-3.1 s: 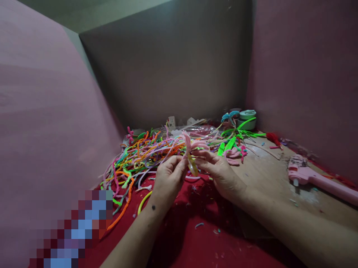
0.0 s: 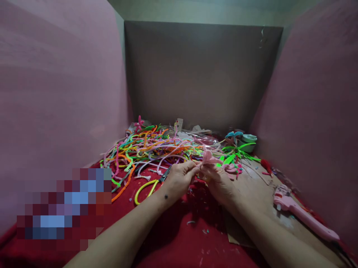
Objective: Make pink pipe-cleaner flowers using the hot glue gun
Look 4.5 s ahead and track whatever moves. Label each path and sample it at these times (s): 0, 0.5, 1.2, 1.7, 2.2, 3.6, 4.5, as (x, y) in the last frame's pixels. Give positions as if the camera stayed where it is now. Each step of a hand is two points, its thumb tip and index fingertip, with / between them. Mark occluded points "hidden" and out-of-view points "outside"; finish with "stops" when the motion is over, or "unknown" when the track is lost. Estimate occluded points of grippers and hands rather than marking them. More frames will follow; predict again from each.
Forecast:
pink pipe-cleaner flower: (208, 159) (211, 160) (212, 155) (213, 160) (210, 173) (212, 165) (207, 189)
left hand: (200, 168)/(200, 177) (202, 171)/(203, 179) (202, 169)/(200, 179) (192, 154)/(194, 153) (202, 155)/(196, 166) (219, 179)/(206, 198) (223, 171)/(217, 179)
right hand: (203, 165)/(197, 163) (202, 168)/(199, 167) (201, 166)/(201, 171) (206, 165)/(204, 173) (210, 170)/(205, 178) (211, 170)/(213, 179) (204, 178)/(202, 184)

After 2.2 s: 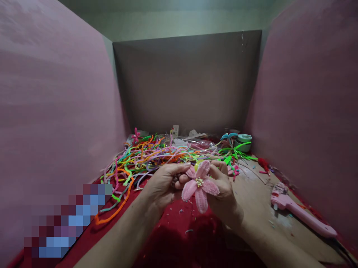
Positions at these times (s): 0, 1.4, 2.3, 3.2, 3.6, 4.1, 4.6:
pink pipe-cleaner flower: (200, 183) (202, 174) (198, 199) (193, 190) (198, 178) (204, 177) (206, 178)
left hand: (191, 166)/(185, 178) (207, 189)/(197, 208) (211, 180)/(207, 189) (206, 169)/(203, 165) (196, 161)/(197, 158) (212, 197)/(212, 160) (213, 199)/(215, 163)
right hand: (200, 179)/(196, 187) (203, 179)/(205, 187) (196, 187)/(195, 193) (196, 190)/(195, 196) (199, 183)/(197, 194) (200, 186)/(202, 194) (199, 182)/(195, 189)

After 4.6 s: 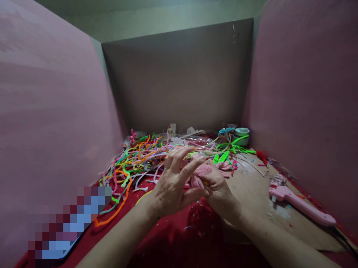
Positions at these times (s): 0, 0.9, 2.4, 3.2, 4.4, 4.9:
pink pipe-cleaner flower: (200, 174) (195, 170) (193, 169) (194, 166) (200, 161) (195, 159)
left hand: (206, 196)/(206, 159) (204, 190)/(211, 172) (184, 170)/(191, 167) (185, 171)/(183, 189) (195, 178)/(194, 182) (193, 168)/(188, 181)
right hand: (193, 179)/(190, 186) (193, 182)/(198, 189) (189, 178)/(189, 189) (195, 174)/(191, 183) (193, 166)/(189, 165) (192, 168)/(187, 171)

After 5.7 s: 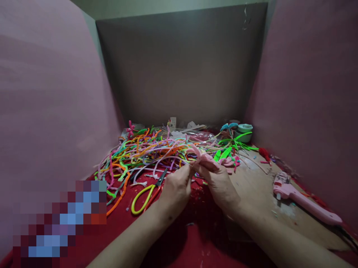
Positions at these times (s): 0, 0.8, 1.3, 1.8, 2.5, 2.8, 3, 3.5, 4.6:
right hand: (195, 165)/(191, 161) (196, 169)/(192, 162) (196, 165)/(192, 169) (197, 166)/(192, 167) (197, 167)/(193, 170) (198, 166)/(195, 171) (200, 164)/(193, 171) (195, 165)/(189, 165) (194, 168)/(189, 167)

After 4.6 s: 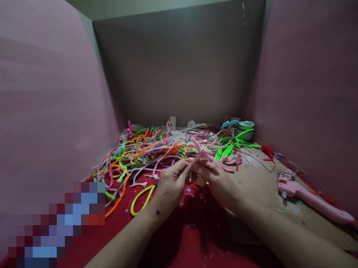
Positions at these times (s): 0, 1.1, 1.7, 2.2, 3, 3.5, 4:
left hand: (194, 167)/(196, 176) (195, 170)/(195, 179) (193, 170)/(193, 179) (189, 162)/(197, 166) (186, 163)/(186, 178) (182, 158)/(193, 159) (184, 158)/(187, 158)
right hand: (195, 166)/(189, 165) (195, 166)/(190, 167) (197, 166)/(194, 174) (202, 163)/(200, 170) (199, 165)/(196, 167) (198, 167)/(194, 173) (200, 164)/(196, 167)

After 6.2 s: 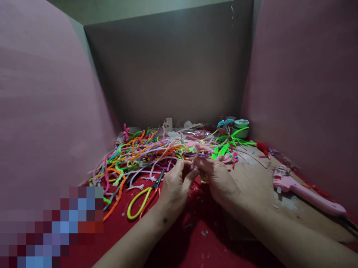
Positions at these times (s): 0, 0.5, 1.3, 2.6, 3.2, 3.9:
left hand: (199, 170)/(197, 169) (192, 165)/(191, 173) (191, 172)/(192, 179) (189, 166)/(189, 175) (189, 176)/(192, 179) (187, 173)/(188, 176)
right hand: (195, 160)/(194, 167) (191, 164)/(186, 161) (192, 165)/(188, 165) (190, 166)/(184, 166) (189, 166)/(189, 169) (190, 170)/(183, 165)

